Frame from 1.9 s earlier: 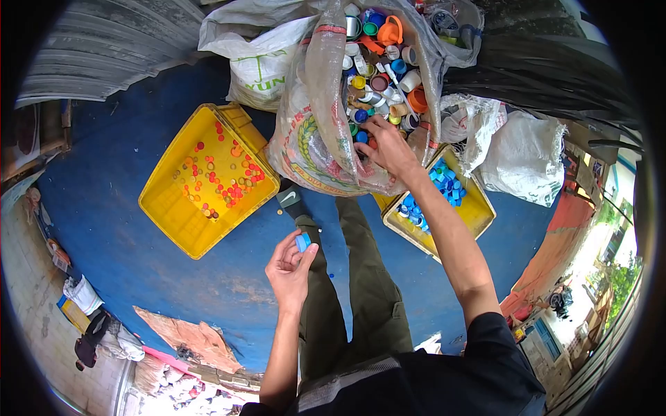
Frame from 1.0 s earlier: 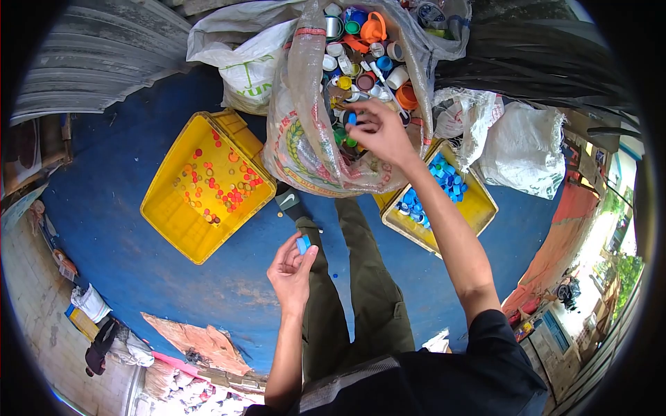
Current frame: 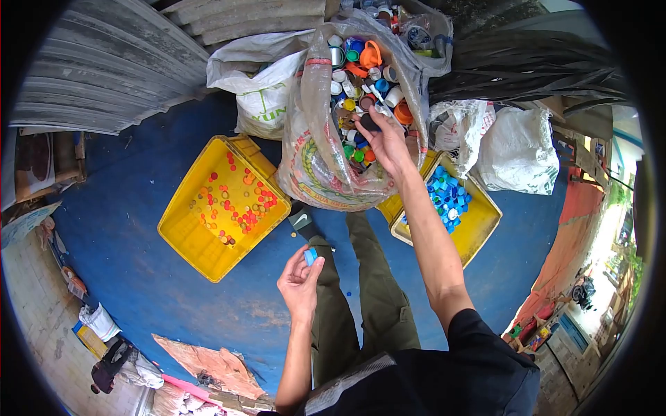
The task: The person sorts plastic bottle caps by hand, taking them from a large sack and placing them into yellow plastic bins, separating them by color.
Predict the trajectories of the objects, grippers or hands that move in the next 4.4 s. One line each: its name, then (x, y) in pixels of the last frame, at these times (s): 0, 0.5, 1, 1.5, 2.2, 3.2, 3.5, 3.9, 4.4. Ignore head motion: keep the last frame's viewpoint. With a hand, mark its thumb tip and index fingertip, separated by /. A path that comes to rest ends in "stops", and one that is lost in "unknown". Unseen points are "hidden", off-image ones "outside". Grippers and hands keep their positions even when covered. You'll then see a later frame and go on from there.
light blue bottle cap: (310, 256) (306, 276) outside outside outside (536, 377) (547, 370) hidden hidden
dark blue bottle cap: (375, 159) (386, 175) (402, 406) hidden hidden hidden hidden hidden hidden
left hand: (320, 261)/(306, 246) (318, 285)/(301, 264) outside outside outside (529, 385)/(542, 371) (541, 377)/(552, 364) (540, 357)/(560, 340) (513, 363)/(519, 348)
right hand: (374, 109)/(370, 113) (391, 157)/(384, 156) (428, 407)/(397, 391) (440, 228)/(428, 197) outside/(415, 404) (537, 382)/(540, 369) (546, 375)/(550, 362) (543, 350)/(552, 337) (529, 357)/(532, 343)

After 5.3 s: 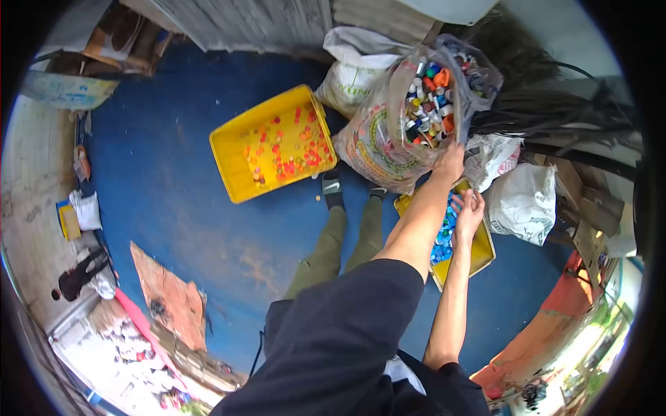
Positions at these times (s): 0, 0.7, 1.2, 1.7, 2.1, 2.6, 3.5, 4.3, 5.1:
large woven sack of mixed caps: (404, 123) (407, 133) (406, 132) (408, 126) (403, 123) (409, 119) (415, 115) (413, 111) (418, 115)
left hand: (457, 155)/(459, 145) (404, 120)/(409, 119) (399, 117)/(406, 117) (395, 104)/(399, 104) (382, 105)/(386, 103) (392, 125)/(390, 127) (392, 134)/(392, 135) (398, 124)/(402, 114) (402, 139)/(398, 138)
right hand: (470, 190)/(474, 190) (437, 144)/(436, 142) (422, 134)/(422, 131) (434, 131)/(436, 131) (427, 130)/(429, 132) (430, 117)/(433, 113) (433, 129)/(431, 129) (441, 119)/(442, 114) (425, 141)/(427, 141)

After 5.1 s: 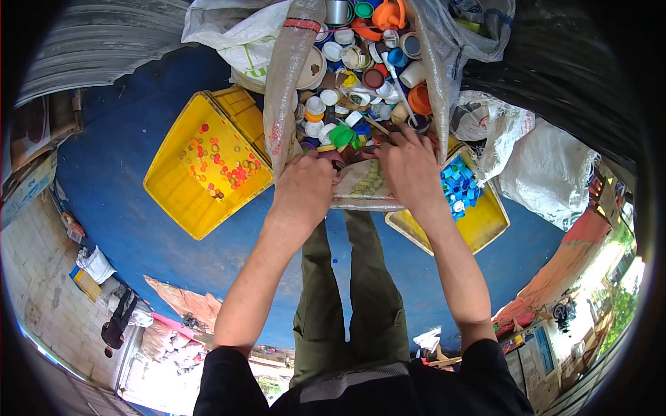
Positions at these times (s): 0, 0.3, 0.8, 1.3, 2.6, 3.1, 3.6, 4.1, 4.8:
large woven sack of mixed caps: (357, 104) (357, 104) (357, 104) (365, 102) (359, 96) (358, 96) (354, 117) (339, 117) (337, 100)
left hand: (329, 176)/(324, 170) (335, 150)/(337, 128) (334, 146)/(336, 129) (350, 116)/(350, 106) (311, 138)/(302, 127) (332, 172)/(330, 158) (310, 233)/(319, 200) (318, 207)/(321, 183) (326, 216)/(322, 186)
right hand: (380, 155)/(384, 148) (378, 133)/(373, 120) (397, 154)/(392, 143) (404, 182)/(406, 182) (344, 117)/(339, 83) (395, 148)/(389, 136) (381, 185)/(381, 178) (335, 192)/(331, 190) (341, 170)/(335, 162)

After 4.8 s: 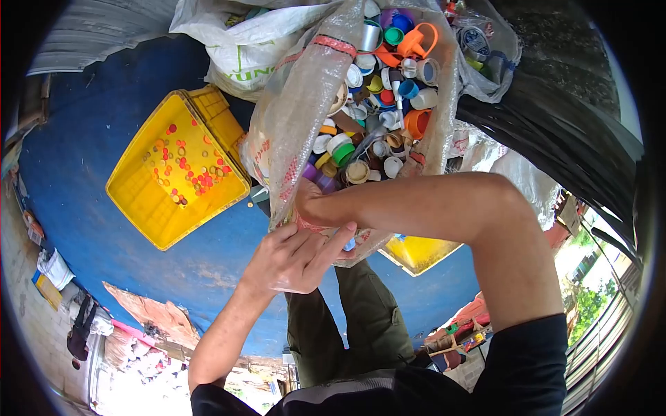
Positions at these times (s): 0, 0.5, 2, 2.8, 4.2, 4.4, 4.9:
large woven sack of mixed caps: (354, 130) (353, 135) (360, 134) (346, 119) stops
pale blue bottle cap: (350, 243) (354, 235) (365, 213) (316, 172) (282, 279) (275, 346) outside
pale blue bottle cap: hidden hidden hidden (343, 146) hidden (345, 303) outside
purple lid with green center: hidden (375, 80) (387, 61) (387, 61) (387, 61) (387, 61) hidden
left hand: (334, 249)/(342, 225) (345, 244)/(352, 213) (358, 227)/(364, 195) (313, 186)/(318, 161) (286, 292)/(274, 263) (277, 355)/(268, 337) outside
right hand: (324, 188)/(318, 179) (386, 153)/(366, 139) (408, 159)/(386, 135) (354, 163)/(357, 154) (344, 151)/(350, 146) (343, 314)/(352, 304) outside

